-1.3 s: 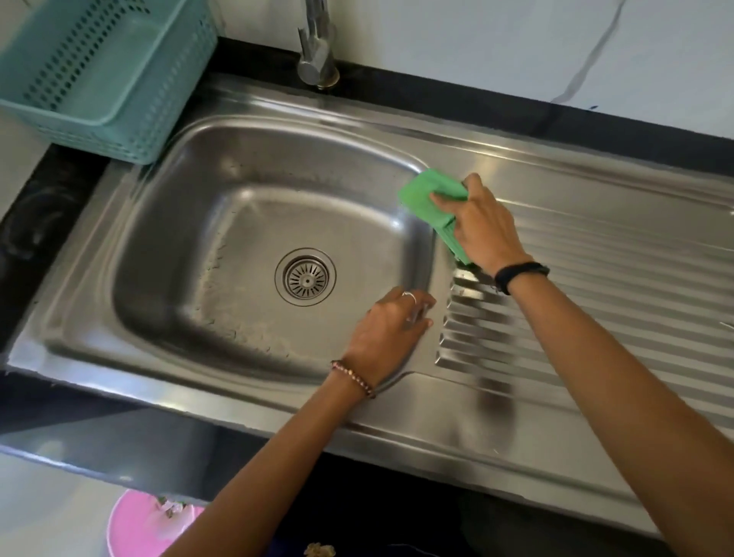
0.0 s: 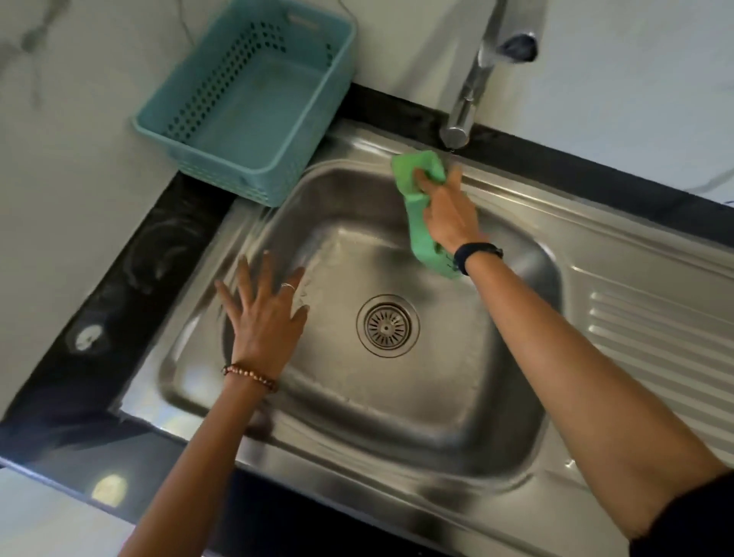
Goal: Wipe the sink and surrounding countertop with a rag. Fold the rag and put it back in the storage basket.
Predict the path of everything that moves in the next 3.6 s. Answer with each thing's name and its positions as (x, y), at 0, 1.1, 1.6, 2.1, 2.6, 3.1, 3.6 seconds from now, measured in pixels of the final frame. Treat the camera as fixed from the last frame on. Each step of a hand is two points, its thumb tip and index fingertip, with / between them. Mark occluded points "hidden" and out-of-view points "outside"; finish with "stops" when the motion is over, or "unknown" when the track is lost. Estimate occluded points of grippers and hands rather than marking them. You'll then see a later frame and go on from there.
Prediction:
green rag: (422, 211) (397, 313) (410, 381) (412, 421) (385, 428) (373, 355) (236, 41)
left hand: (305, 303)/(299, 263) (293, 269)/(365, 279) (318, 315)/(369, 319) (402, 358)/(409, 316) (356, 374)/(386, 371) (322, 353)/(329, 262) (185, 34)/outside
right hand: (429, 203)/(415, 169) (489, 282)/(422, 240) (602, 354)/(489, 332) (452, 390)/(381, 343) (406, 385)/(380, 383) (398, 361)/(402, 302) (265, 47)/outside

